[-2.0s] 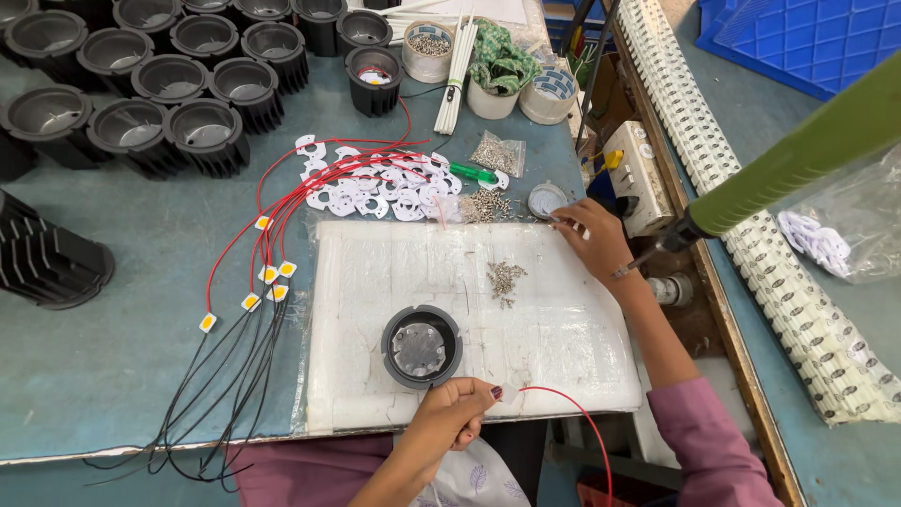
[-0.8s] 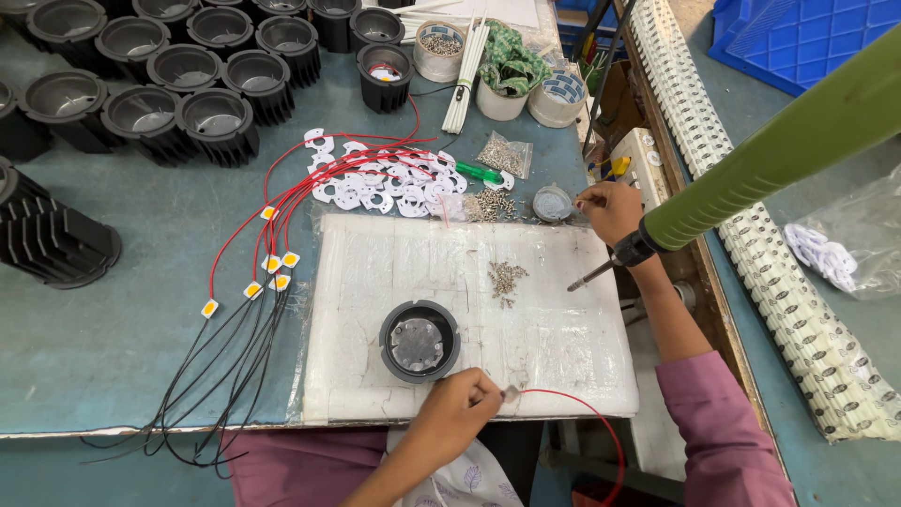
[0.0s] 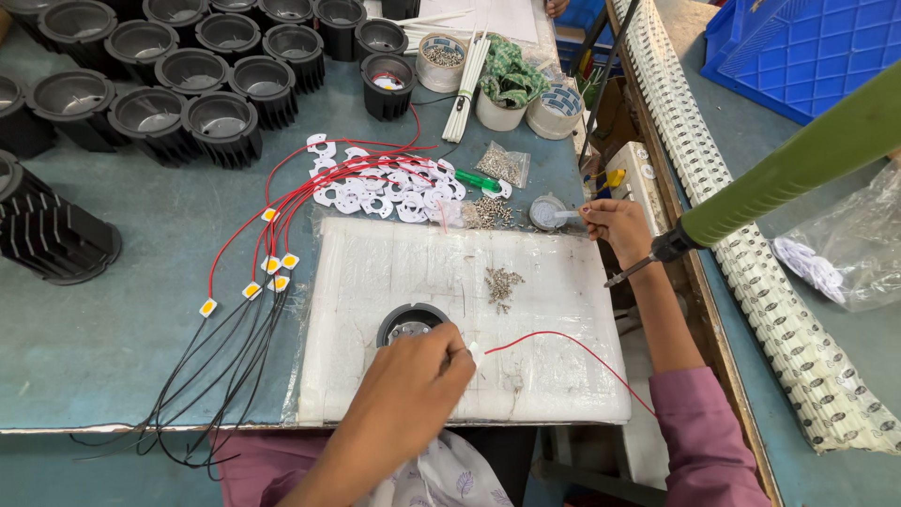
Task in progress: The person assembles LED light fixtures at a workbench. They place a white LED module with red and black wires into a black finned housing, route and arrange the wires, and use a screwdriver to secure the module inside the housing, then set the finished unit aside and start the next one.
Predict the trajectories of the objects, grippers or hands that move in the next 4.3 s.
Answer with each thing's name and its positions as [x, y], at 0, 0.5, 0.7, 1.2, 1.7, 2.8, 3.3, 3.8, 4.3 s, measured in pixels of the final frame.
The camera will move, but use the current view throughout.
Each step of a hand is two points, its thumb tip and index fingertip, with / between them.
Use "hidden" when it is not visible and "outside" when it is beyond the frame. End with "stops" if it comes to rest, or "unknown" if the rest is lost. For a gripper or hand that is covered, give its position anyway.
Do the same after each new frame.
LED module with red and black wires: [474, 355] [514, 385] [510, 377] [512, 375] [512, 373] [516, 379] stops
small plastic paste spatula: [566, 215] [571, 227] [581, 216] [570, 219] [568, 226] [612, 331] [526, 386] [515, 385] [517, 385]
left hand: [464, 359]/[451, 370] [509, 386]/[497, 398] [500, 377]/[493, 392] [499, 366]/[496, 384] [500, 367]/[496, 384] [502, 381]/[509, 396] [502, 381]/[510, 396] [503, 379]/[510, 396] [507, 375]/[515, 394]
right hand: [583, 208]/[578, 210] [586, 217]/[582, 217] [597, 211]/[592, 209] [584, 213]/[580, 212] [576, 224]/[571, 221] [638, 338]/[628, 332] [547, 411]/[546, 395] [539, 413]/[534, 399] [556, 405]/[547, 393]

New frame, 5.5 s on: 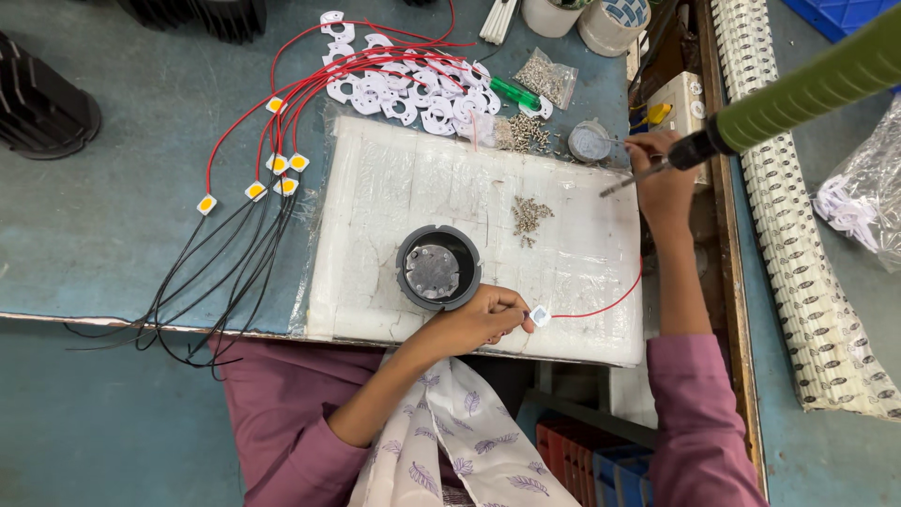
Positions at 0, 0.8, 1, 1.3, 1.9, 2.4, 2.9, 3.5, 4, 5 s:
LED module with red and black wires: [539, 315] [536, 374] [493, 326] [444, 279] [435, 270] stops
white plastic LED holder: hidden hidden hidden hidden hidden [440, 123] [451, 125] [441, 276] [446, 288] [439, 291]
left hand: [526, 315]/[530, 330] [503, 396]/[506, 379] [436, 359]/[468, 322] [398, 305]/[428, 266] [397, 298]/[408, 279] [408, 286]/[411, 257] [373, 273]/[378, 242] [404, 272]/[412, 248] [429, 272]/[435, 262] [417, 274]/[416, 273]
right hand: [628, 148]/[629, 142] [554, 406]/[539, 337] [537, 352]/[507, 315] [511, 321]/[459, 283] [488, 308]/[455, 274] [468, 173]/[464, 142] [455, 121]/[459, 103] [444, 278]/[436, 252] [526, 261]/[525, 253] [543, 284]/[538, 283]

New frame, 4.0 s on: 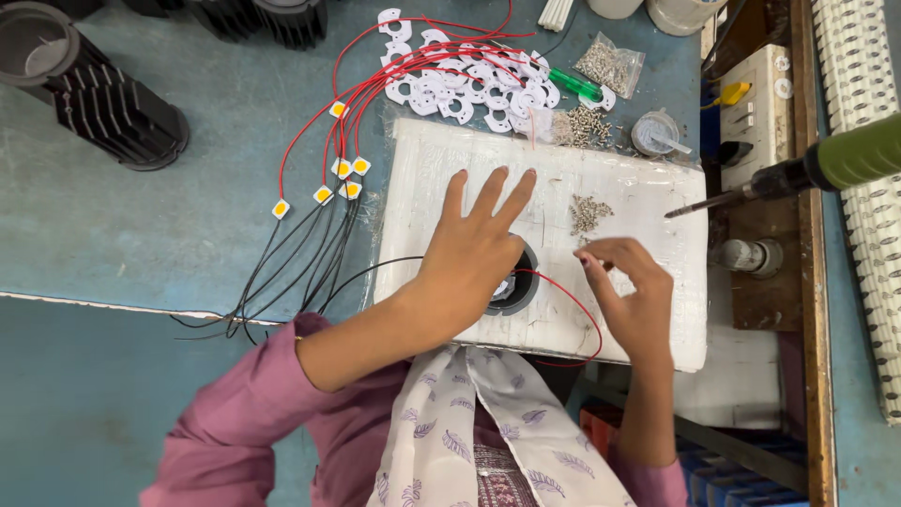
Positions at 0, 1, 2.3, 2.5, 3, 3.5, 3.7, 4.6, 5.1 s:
black finned round housing: [507, 277] [507, 277] [507, 277] [507, 277] [507, 277] [506, 298] [510, 305] [500, 304] [502, 306]
LED module with red and black wires: [500, 283] [500, 283] [500, 283] [500, 283] [500, 283] [495, 300] [499, 312] stops
white plastic LED holder: [501, 286] [494, 289] [495, 294] [494, 292] [492, 291] [492, 305] [498, 319] stops
left hand: [484, 269]/[490, 259] [473, 270]/[471, 269] [481, 275]/[480, 266] [477, 275]/[478, 267] [472, 287]/[485, 277] [470, 302]/[484, 284] [476, 311]/[491, 290] [474, 312]/[490, 304] [477, 308]/[498, 301]
right hand: [584, 259]/[583, 251] [599, 280]/[594, 278] [597, 284]/[592, 283] [597, 285]/[591, 284] [521, 326]/[541, 278] [475, 334]/[505, 267] [484, 347]/[506, 273] [547, 305]/[543, 264] [587, 258]/[592, 251]

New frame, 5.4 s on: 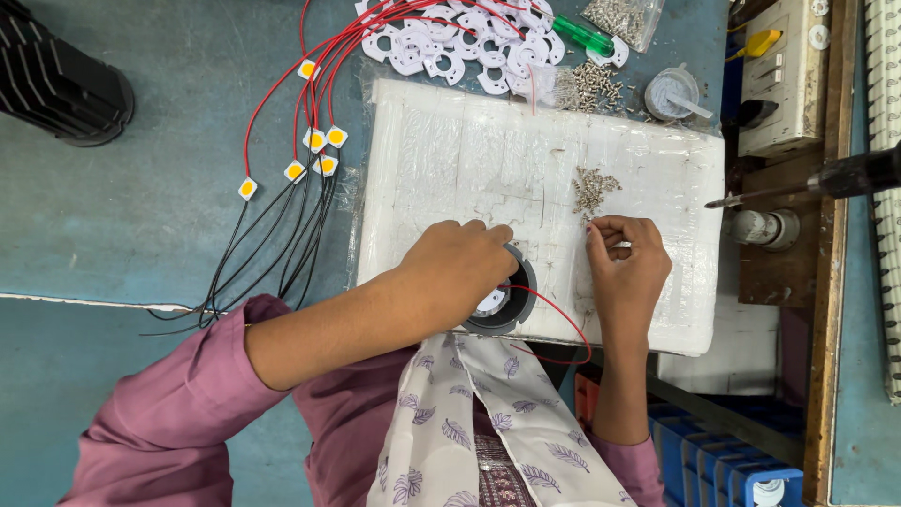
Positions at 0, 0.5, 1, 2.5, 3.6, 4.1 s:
white plastic LED holder: [490, 300] [493, 305] [491, 305] [510, 286] stops
green electric screwdriver: [862, 173] [862, 173] [862, 173] [893, 166] [668, 305] [676, 301]
small silver screw: [588, 223] [591, 225] [513, 297] [519, 287] stops
left hand: [479, 287]/[494, 281] [486, 288]/[490, 289] [494, 284]/[496, 282] [503, 260]/[513, 255] stops
right hand: [590, 230]/[596, 223] [595, 232]/[598, 227] [529, 309]/[524, 292] outside [693, 239]/[723, 235] [713, 241]/[743, 237]

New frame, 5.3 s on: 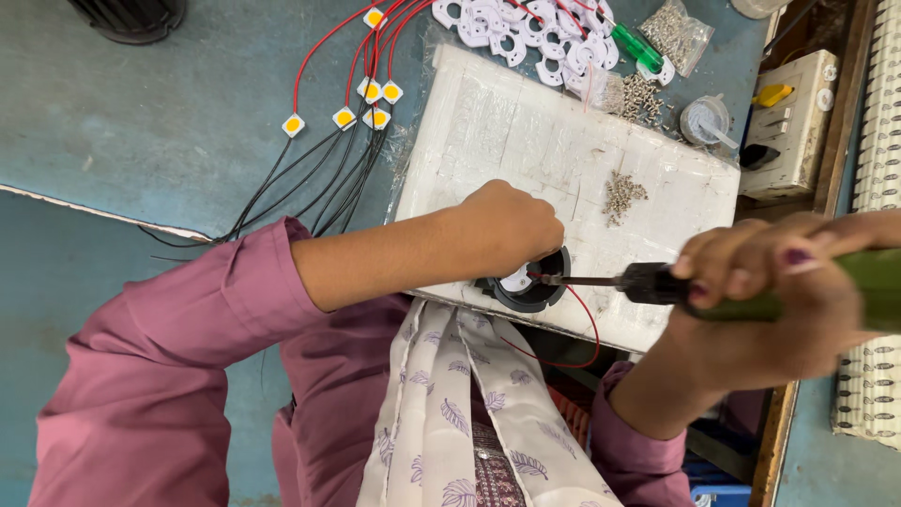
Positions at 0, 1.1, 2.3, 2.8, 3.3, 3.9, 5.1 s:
black finned round housing: [529, 277] [485, 259] [490, 266] stops
LED module with red and black wires: [515, 277] [478, 259] stops
white plastic LED holder: [515, 280] [476, 258] [483, 263] [482, 269] [485, 272] hidden hidden
green electric screwdriver: [774, 289] outside outside outside outside outside [873, 216]
small silver screw: hidden hidden hidden [614, 228] [600, 231] [550, 251] hidden
left hand: [519, 248]/[526, 253] [460, 295]/[459, 201] [458, 271]/[453, 255] [447, 279]/[450, 264] [453, 277]/[454, 260] [451, 276]/[451, 255] [462, 267]/[461, 240]
right hand: [824, 260]/[791, 250] [511, 262]/[514, 235] [501, 269]/[505, 247] [615, 236]/[620, 226] [603, 237]/[606, 225] [553, 255]/[556, 241] outside/[900, 186]

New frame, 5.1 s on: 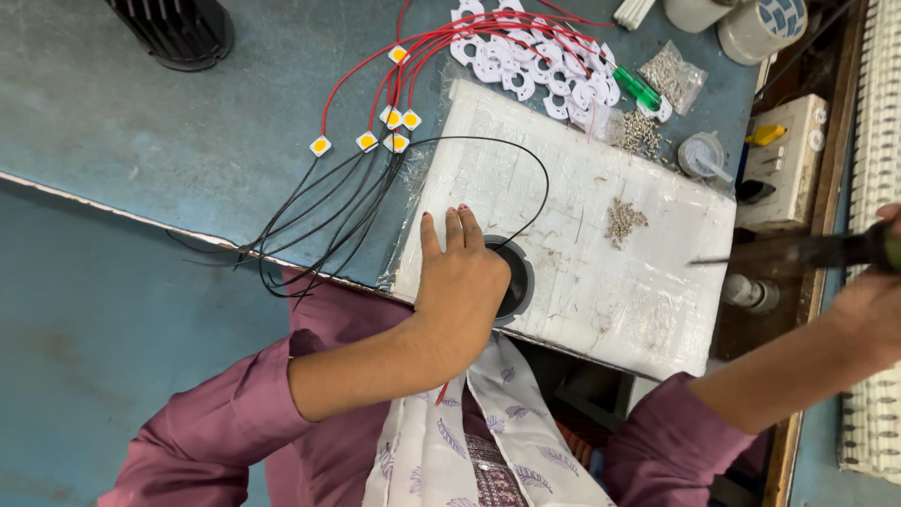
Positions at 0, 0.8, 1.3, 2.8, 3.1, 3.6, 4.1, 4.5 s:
green electric screwdriver: [862, 249] [712, 251] [695, 239] [703, 249] [713, 239] [742, 243] [710, 260] [696, 253]
left hand: [468, 287]/[468, 261] [475, 282]/[476, 258] [481, 278]/[478, 256] [481, 370]/[486, 275] [471, 357]/[484, 270] [470, 337]/[469, 206] [492, 330]/[497, 231] [493, 333]/[499, 235]
right hand: [896, 223]/[888, 223] [664, 209]/[698, 203] [643, 199]/[678, 202] [679, 246]/[687, 203] [789, 264]/[724, 203] outside/[832, 214] [891, 313]/[778, 234] [883, 303]/[756, 229]

